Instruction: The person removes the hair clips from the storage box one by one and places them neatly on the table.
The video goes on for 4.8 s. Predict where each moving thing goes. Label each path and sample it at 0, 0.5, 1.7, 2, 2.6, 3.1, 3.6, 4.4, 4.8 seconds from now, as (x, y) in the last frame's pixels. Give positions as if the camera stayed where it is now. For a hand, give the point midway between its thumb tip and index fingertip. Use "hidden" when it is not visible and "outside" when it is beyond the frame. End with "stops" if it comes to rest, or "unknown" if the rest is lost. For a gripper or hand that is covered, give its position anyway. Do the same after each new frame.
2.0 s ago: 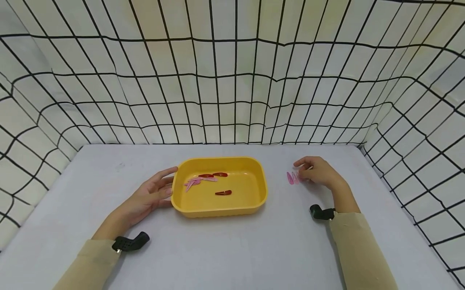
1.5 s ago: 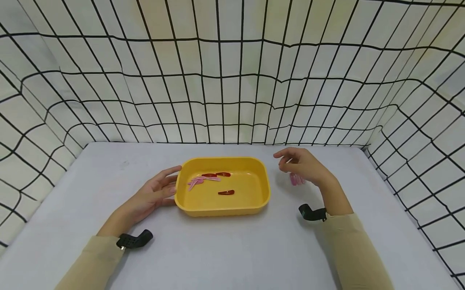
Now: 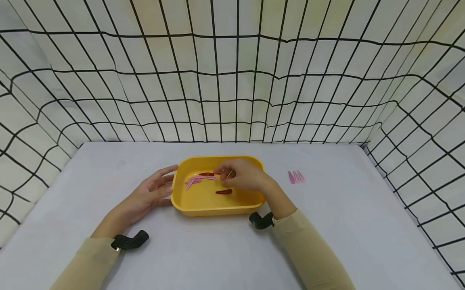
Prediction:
dark red hair clip: (224, 192) (224, 192) (219, 194) (220, 189) (220, 181) (220, 173) (233, 170) (254, 166) (274, 164)
right hand: (211, 179) (211, 187) (213, 193) (211, 186) (205, 179) (207, 174) (212, 172) (244, 165) (264, 157)

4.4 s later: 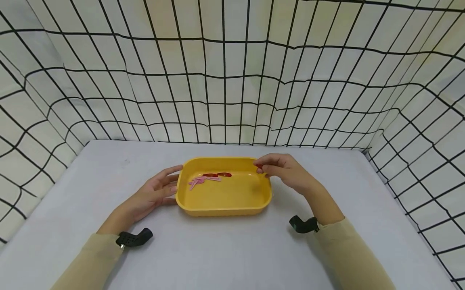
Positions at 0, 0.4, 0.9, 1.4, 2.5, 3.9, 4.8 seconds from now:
dark red hair clip: (259, 168) (278, 167) (288, 166) (302, 163) (312, 169) (309, 175) (307, 177)
right hand: (249, 166) (268, 160) (277, 161) (290, 158) (301, 162) (297, 169) (295, 170)

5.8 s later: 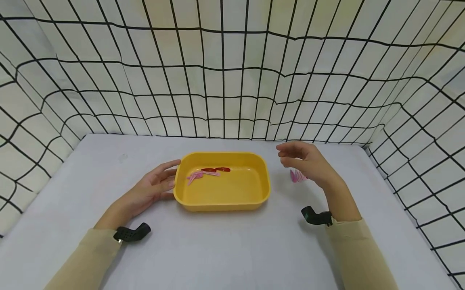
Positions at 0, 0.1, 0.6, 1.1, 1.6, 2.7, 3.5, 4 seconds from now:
dark red hair clip: (223, 169) (223, 169) (223, 169) (223, 169) (234, 183) (234, 167) (299, 151) (308, 155)
right hand: (270, 155) (262, 155) (228, 161) (213, 170) (222, 182) (222, 166) (284, 146) (296, 149)

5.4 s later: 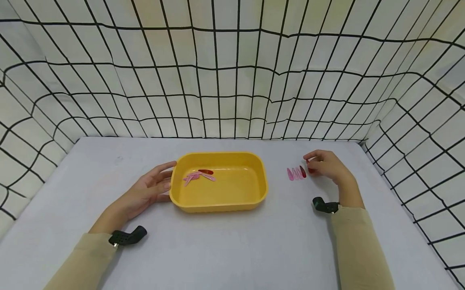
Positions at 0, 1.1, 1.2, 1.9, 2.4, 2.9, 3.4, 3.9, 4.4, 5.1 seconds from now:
light pink hair clip: (209, 177) (209, 177) (209, 177) (209, 177) (209, 177) (209, 185) (208, 192) (208, 195) (209, 181) (238, 153)
right hand: (297, 162) (296, 161) (293, 158) (241, 156) (203, 174) (200, 183) (202, 190) (201, 194) (201, 181) (226, 151)

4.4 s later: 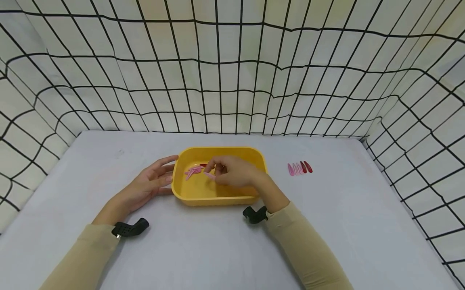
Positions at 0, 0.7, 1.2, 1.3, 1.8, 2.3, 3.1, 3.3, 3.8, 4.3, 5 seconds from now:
light pink hair clip: (210, 176) (239, 148) (269, 147) (271, 147) (277, 148) (282, 151) (282, 157) (282, 159) (281, 166) (283, 169) (283, 170)
right hand: (202, 176) (227, 146) (257, 140) (260, 141) (264, 143) (269, 146) (271, 152) (271, 155) (271, 162) (273, 165) (256, 149)

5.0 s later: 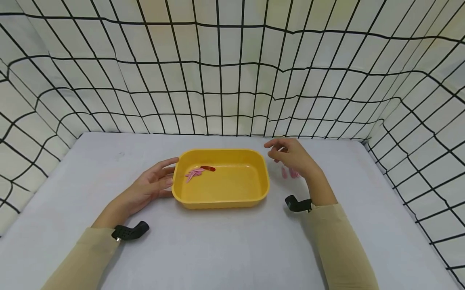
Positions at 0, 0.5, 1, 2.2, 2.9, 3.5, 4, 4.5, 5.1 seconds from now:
dark red hair clip: (208, 168) (208, 168) (204, 167) hidden (215, 180) (223, 168) (221, 170) (265, 161) (302, 151)
right hand: (257, 151) (214, 168) (193, 178) (207, 184) (208, 182) (213, 169) (210, 171) (254, 162) (289, 147)

